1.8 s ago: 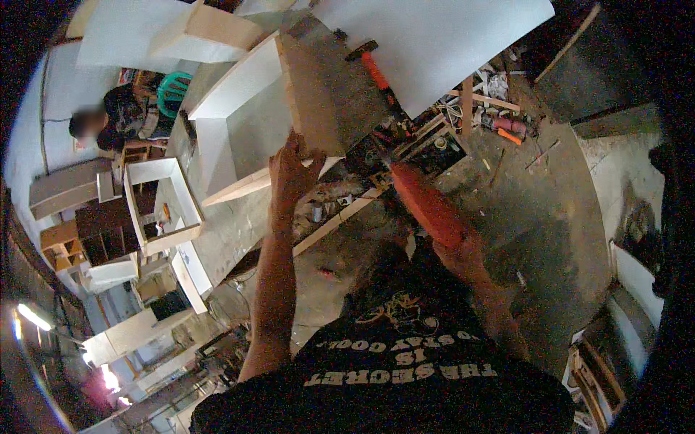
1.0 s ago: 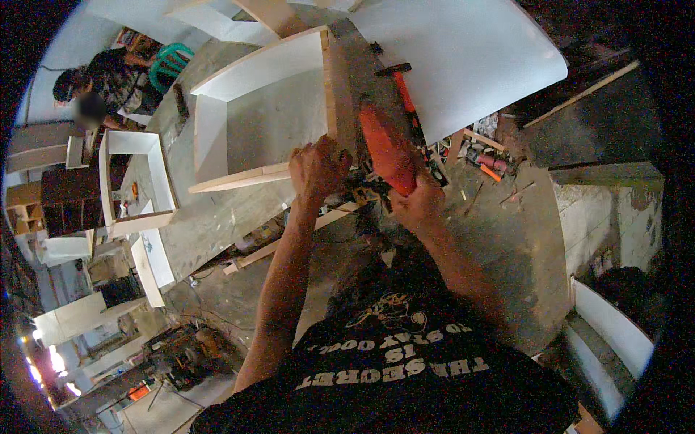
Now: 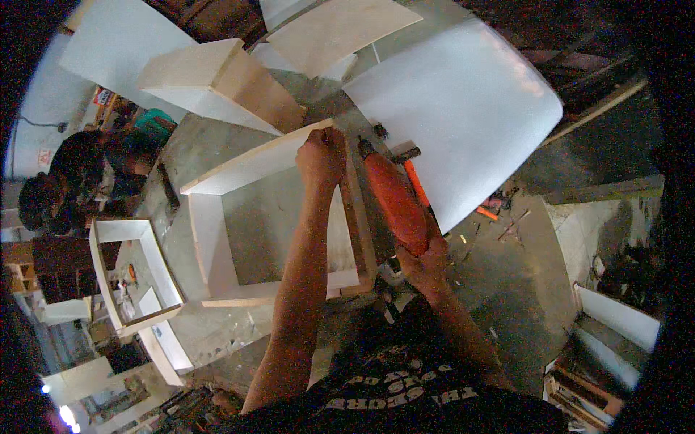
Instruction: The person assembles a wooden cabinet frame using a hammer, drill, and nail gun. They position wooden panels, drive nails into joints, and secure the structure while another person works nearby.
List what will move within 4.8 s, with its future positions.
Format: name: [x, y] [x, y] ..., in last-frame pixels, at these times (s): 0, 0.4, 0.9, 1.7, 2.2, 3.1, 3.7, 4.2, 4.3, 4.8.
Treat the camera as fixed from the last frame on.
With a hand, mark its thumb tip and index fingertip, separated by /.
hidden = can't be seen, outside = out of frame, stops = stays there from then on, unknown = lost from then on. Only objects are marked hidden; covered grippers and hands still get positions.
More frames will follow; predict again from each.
orange electric drill: [395, 201] [378, 199] [376, 200] [469, 127] [468, 127] [476, 125] stops
left hand: [339, 133]/[326, 139] [330, 141]/[323, 145] [324, 148]/[317, 149] [333, 137]/[326, 149] [332, 139]/[314, 148] [331, 147]/[322, 155] [331, 148]/[322, 151] stops
right hand: [397, 240]/[414, 207] [393, 234]/[398, 208] [396, 239]/[401, 215] [474, 145]/[465, 143] [481, 156]/[486, 160] [324, 142]/[317, 140] [322, 145]/[320, 143] [362, 80]/[353, 84] [358, 74]/[351, 74] [349, 68]/[332, 79]

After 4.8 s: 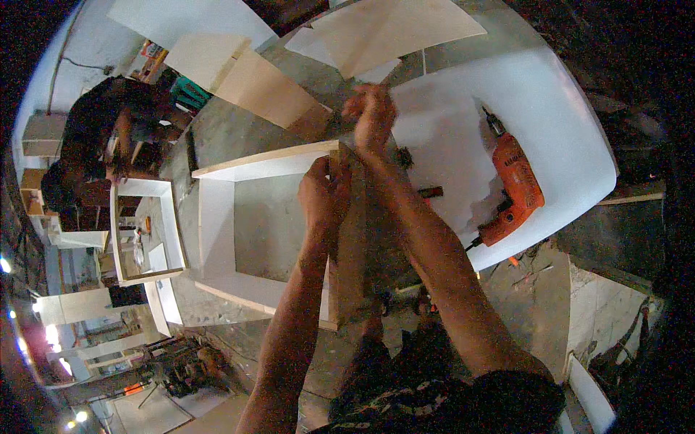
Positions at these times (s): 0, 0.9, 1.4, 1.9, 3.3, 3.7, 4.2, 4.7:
wooden cabinet frame with white interior: [277, 230] [279, 229] [273, 244] [271, 244] [270, 234] [273, 252] stops
left hand: [344, 161]/[335, 164] [353, 173]/[342, 166] [338, 312]/[327, 296] [342, 310]/[327, 295] [355, 299]/[344, 282] [264, 317]/[252, 311] [176, 290]/[174, 284] [158, 286]/[155, 278]
right hand: [379, 80]/[360, 88] [361, 256]/[357, 242] [354, 292]/[337, 287] [362, 288]/[340, 276] [458, 282]/[463, 261] [429, 307]/[432, 288] [347, 322]/[350, 311] [381, 329]/[387, 316]

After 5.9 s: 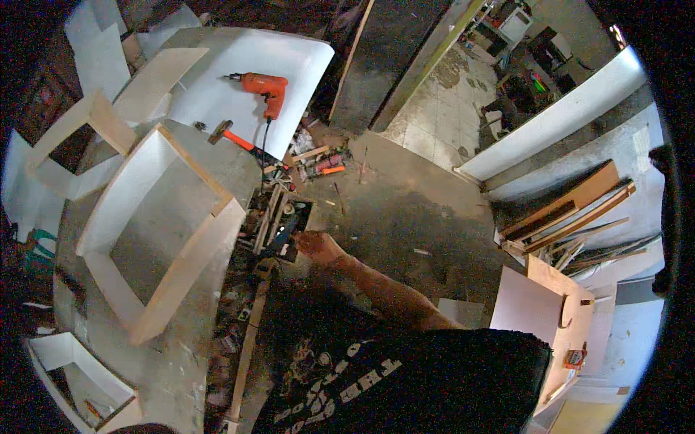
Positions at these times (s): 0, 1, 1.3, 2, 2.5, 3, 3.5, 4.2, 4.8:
wooden cabinet frame with white interior: [161, 230] [163, 216] [164, 218] [161, 222] [160, 218] [159, 226] stops
left hand: [118, 328]/[92, 302] [237, 217]/[230, 211] [232, 225]/[223, 217] [229, 226]/[218, 222] [231, 225]/[215, 224] [233, 228]/[214, 228] [166, 241]/[160, 236] unknown
right hand: [303, 248]/[295, 241] [249, 212]/[238, 199] [266, 214]/[253, 204] [280, 214]/[268, 205] [288, 212]/[275, 202] [267, 229]/[251, 203] [296, 231]/[276, 213] [277, 222]/[264, 198] [329, 266]/[323, 241]

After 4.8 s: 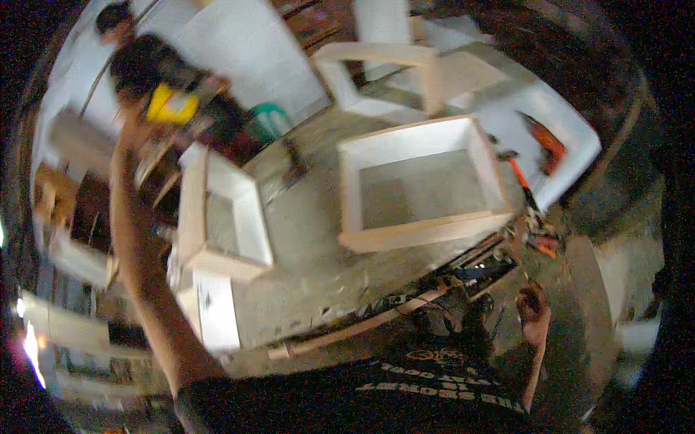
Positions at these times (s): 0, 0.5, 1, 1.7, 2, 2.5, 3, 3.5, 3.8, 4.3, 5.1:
orange electric drill: [547, 143] [547, 143] [547, 143] [547, 143] [547, 143] [547, 143] [547, 143] [547, 143] [547, 143] [539, 139] [526, 240]
yellow nail gun: [170, 109] [138, 134] [41, 250] [31, 252] [48, 228] hidden [298, 430] [452, 306] [457, 303] [425, 330] [463, 337]
left hand: [160, 119]/[152, 97] [140, 147]/[128, 145] [54, 251]/[41, 261] [44, 268]/[32, 260] [61, 255]/[39, 265] unknown
right hand: [522, 300]/[529, 280] [516, 296]/[520, 275] [487, 273]/[488, 249] [499, 290]/[497, 266] [519, 294]/[519, 270] [497, 293]/[487, 272] [442, 382]/[419, 371] [458, 318]/[449, 314] [454, 316]/[451, 305] [432, 334]/[427, 326] [451, 340]/[447, 337]

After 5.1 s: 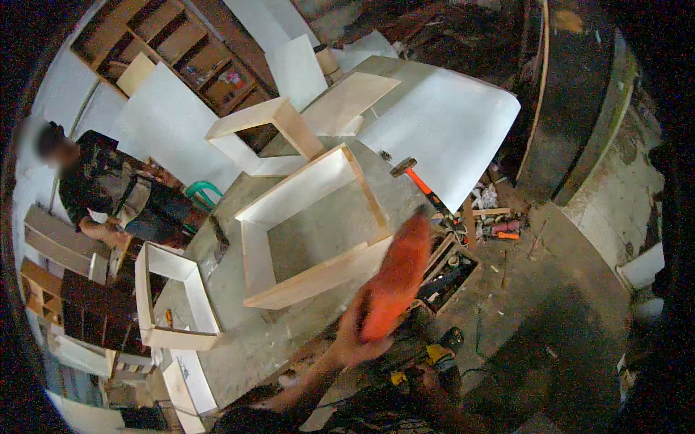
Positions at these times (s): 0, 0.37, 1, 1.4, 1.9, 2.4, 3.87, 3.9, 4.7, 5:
orange electric drill: [397, 273] [220, 341] [223, 294] [229, 300] [168, 272] [113, 238] stops
wooden cabinet frame with white interior: [313, 226] [313, 226] [313, 226] [313, 226] [313, 226] [326, 232] [333, 233] [333, 232] [341, 225] [343, 223]
yellow nail gun: [427, 360] [428, 376] [420, 378] [399, 355] [363, 309] [369, 306] [353, 304] [353, 306] [360, 299] [365, 301]
left hand: [386, 329]/[370, 283] [245, 367]/[221, 344] [230, 297]/[219, 289] [227, 295]/[215, 283] [374, 194]/[380, 180] [373, 193]/[381, 183] [366, 191]/[377, 178] [366, 192]/[377, 178] [364, 190]/[372, 172] [362, 191]/[369, 167]
right hand: [416, 365]/[412, 363] [425, 369]/[422, 368] [410, 381]/[407, 380] [379, 368]/[380, 357] [345, 317]/[341, 316] [351, 308]/[345, 290] [334, 307]/[331, 311] [332, 308]/[329, 312] [344, 304]/[333, 300] [350, 306]/[340, 299]

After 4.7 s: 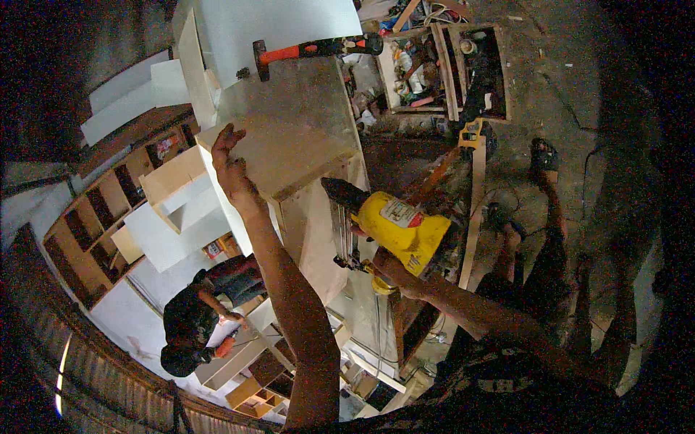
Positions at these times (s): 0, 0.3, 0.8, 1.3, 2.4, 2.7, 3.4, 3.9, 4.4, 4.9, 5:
wooden cabinet frame with white interior: [282, 201] [279, 198] [281, 189] [284, 187] [295, 192] [295, 192] [300, 194] [315, 222] [342, 267] [328, 285] [326, 286]
yellow nail gun: [393, 230] [395, 236] [473, 231] [518, 224] [500, 252] [493, 255] [520, 196] [512, 195] [485, 258] [419, 280] [416, 279]
left hand: [243, 160]/[232, 129] [244, 161]/[225, 129] [235, 179]/[208, 164] [297, 198]/[247, 200] [440, 311]/[422, 285] [381, 284]/[382, 261] [289, 139]/[251, 148] [347, 229]/[329, 227] [376, 338]/[360, 317] [327, 285]/[318, 280] [325, 285]/[318, 284]
right hand: [374, 261]/[367, 257] [376, 267]/[368, 257] [455, 258]/[443, 244] [508, 239]/[502, 234] [505, 266]/[488, 228] [483, 268]/[474, 242] [527, 235]/[515, 208] [518, 241]/[507, 211] [469, 291]/[470, 279] [429, 304]/[410, 293] [421, 301]/[405, 286]

